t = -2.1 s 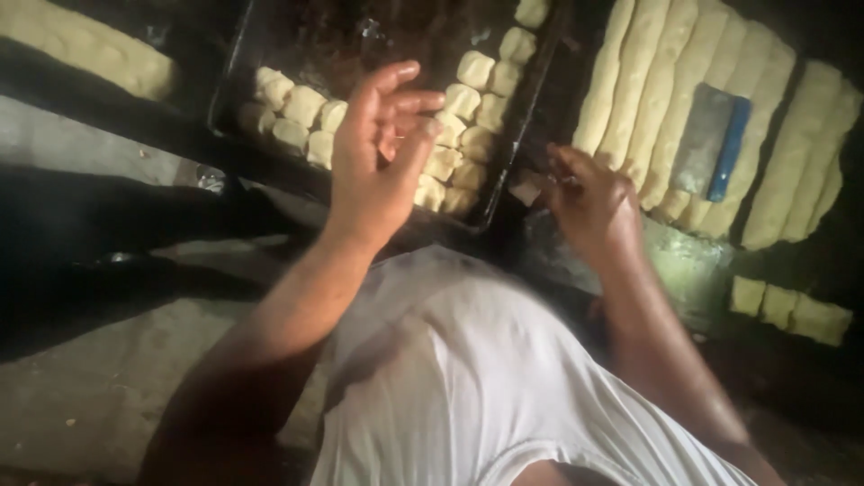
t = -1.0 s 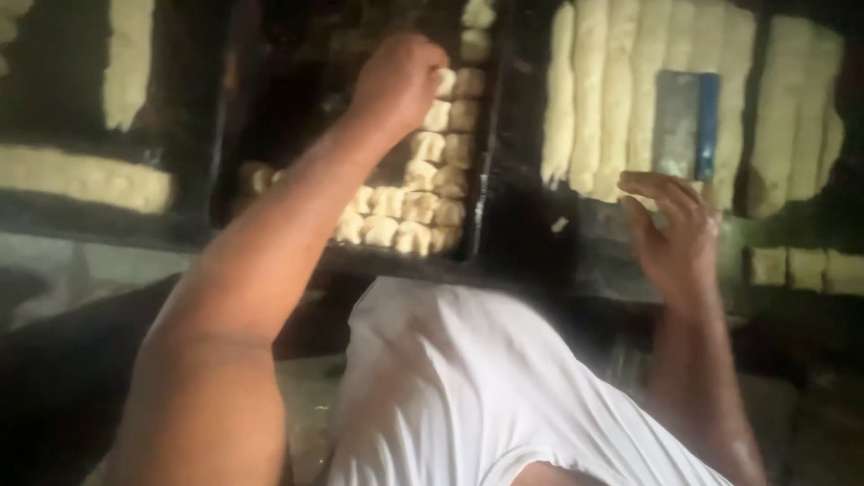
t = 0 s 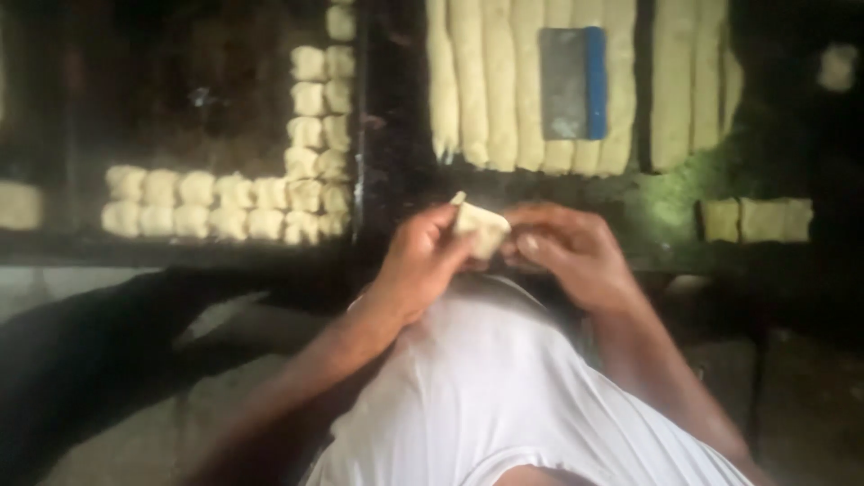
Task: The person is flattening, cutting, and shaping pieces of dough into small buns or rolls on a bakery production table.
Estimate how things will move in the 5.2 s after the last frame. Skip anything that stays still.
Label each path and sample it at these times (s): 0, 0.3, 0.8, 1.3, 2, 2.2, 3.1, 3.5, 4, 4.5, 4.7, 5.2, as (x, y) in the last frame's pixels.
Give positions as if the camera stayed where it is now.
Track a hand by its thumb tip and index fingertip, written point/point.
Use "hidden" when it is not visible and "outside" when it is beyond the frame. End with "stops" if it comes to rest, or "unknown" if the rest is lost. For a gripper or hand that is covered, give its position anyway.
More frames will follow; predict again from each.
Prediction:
small dough piece: (479, 227) (338, 163) (329, 156) (450, 173) (470, 200) (474, 199) (412, 197) (447, 202) (459, 196) (442, 202) (437, 200) (335, 133)
left hand: (474, 233)/(479, 212) (321, 174)/(323, 147) (309, 173)/(307, 146) (419, 193)/(429, 171) (452, 182)/(469, 180) (444, 193)/(454, 180) (401, 210)/(387, 213) (429, 226)/(410, 197) (457, 203)/(466, 186) (431, 197)/(390, 125) (382, 175)/(351, 111) (223, 156)/(214, 132)
right hand: (529, 239)/(521, 218) (457, 212)/(448, 193) (449, 136)/(439, 128) (450, 175)/(449, 167) (463, 224)/(475, 200) (476, 201)/(479, 195) (510, 170)/(499, 153) (460, 184)/(454, 171) (473, 232)/(477, 206) (452, 204)/(443, 189) (454, 187)/(443, 180) (361, 126)/(347, 101)

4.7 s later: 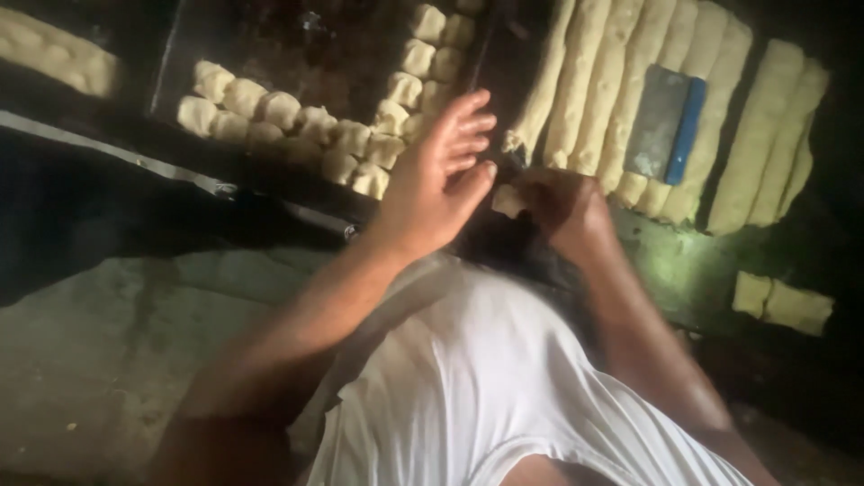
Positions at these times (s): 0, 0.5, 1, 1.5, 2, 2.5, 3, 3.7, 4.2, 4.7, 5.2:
small dough piece: (509, 201) (446, 110) outside outside outside outside outside stops
small dough piece: (752, 294) (752, 294) (752, 294) (752, 294) (752, 294) (766, 294) (616, 226) (610, 228) (610, 218) (593, 223) (518, 223)
left hand: (489, 167)/(480, 94) (334, 105)/(330, 77) (413, 16)/(406, 0) outside outside outside (625, 251)/(628, 226) (613, 235)/(608, 223) (614, 254)/(631, 222) (583, 228)/(587, 208) (488, 153)/(469, 84)
right hand: (532, 193)/(522, 183) (477, 111)/(470, 81) (520, 72)/(517, 50) (629, 219)/(627, 210) (786, 274)/(791, 263) (767, 299)/(779, 289) (637, 242)/(638, 218) (638, 216)/(633, 206) (621, 243)/(641, 228) (622, 217)/(618, 209) (547, 197)/(552, 179)

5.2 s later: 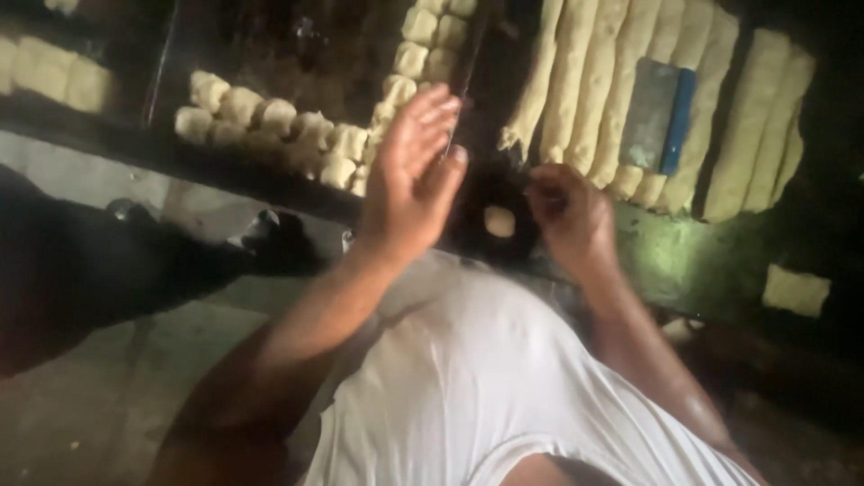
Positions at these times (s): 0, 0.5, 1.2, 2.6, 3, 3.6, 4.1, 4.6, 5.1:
small dough piece: (499, 221) (482, 148) outside outside outside outside outside hidden hidden
wide dough piece: (797, 290) (797, 290) (797, 290) (626, 280) (542, 203) (521, 214) (544, 201) (547, 204) (569, 215)
metal dough scraper with blue handle: (657, 116) (657, 116) (657, 116) (657, 116) (650, 110) (550, 171) (656, 142) stops
left hand: (460, 154)/(436, 86) (353, 119)/(352, 90) outside (634, 260)/(638, 217) (559, 208)/(560, 187) (512, 204)/(512, 161) (535, 216)/(547, 160) (572, 230)/(577, 211) (578, 214)/(575, 206)
right hand: (527, 194)/(531, 176) (497, 157)/(500, 118) (522, 105)/(514, 79) (677, 290)/(691, 249) (648, 117)/(701, 75) (577, 204)/(587, 161) (624, 180)/(645, 139) (573, 220)/(595, 208) (591, 217)/(599, 210)

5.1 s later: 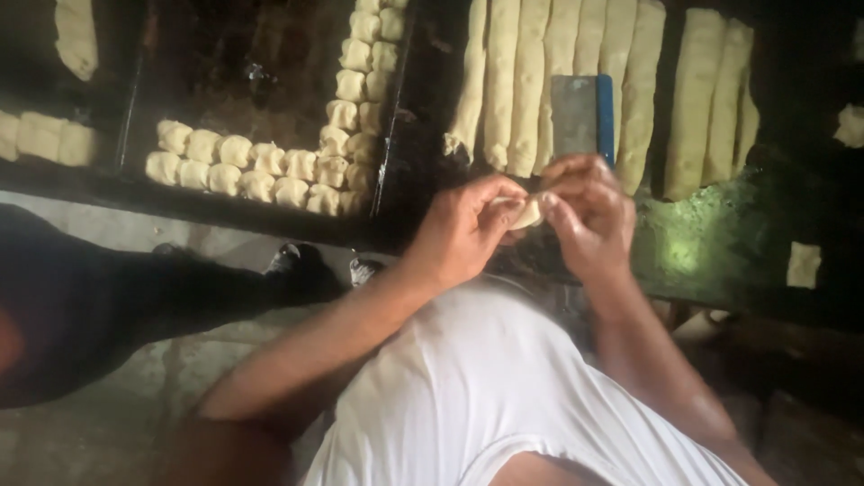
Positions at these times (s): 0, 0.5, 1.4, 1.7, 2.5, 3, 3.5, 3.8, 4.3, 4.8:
wide dough piece: (528, 211) (535, 222) (474, 178) (466, 169) (470, 166) (467, 179) (483, 184) (469, 192) (448, 204) (407, 53)
left hand: (517, 204)/(516, 197) (533, 237)/(525, 211) (480, 181)/(481, 162) (469, 169)/(471, 150) (473, 178)/(473, 151) (466, 175)/(458, 149) (480, 185)/(485, 165) (484, 208)/(477, 182) (362, 196)/(354, 160) (274, 192)/(261, 163)
right hand: (538, 207)/(543, 200) (548, 215)/(554, 196) (552, 268)/(537, 250) (533, 220)/(527, 192) (498, 213)/(496, 199) (505, 232)/(502, 189) (501, 207)/(499, 213) (493, 202)/(484, 181) (457, 190)/(459, 183) (421, 56)/(421, 38)

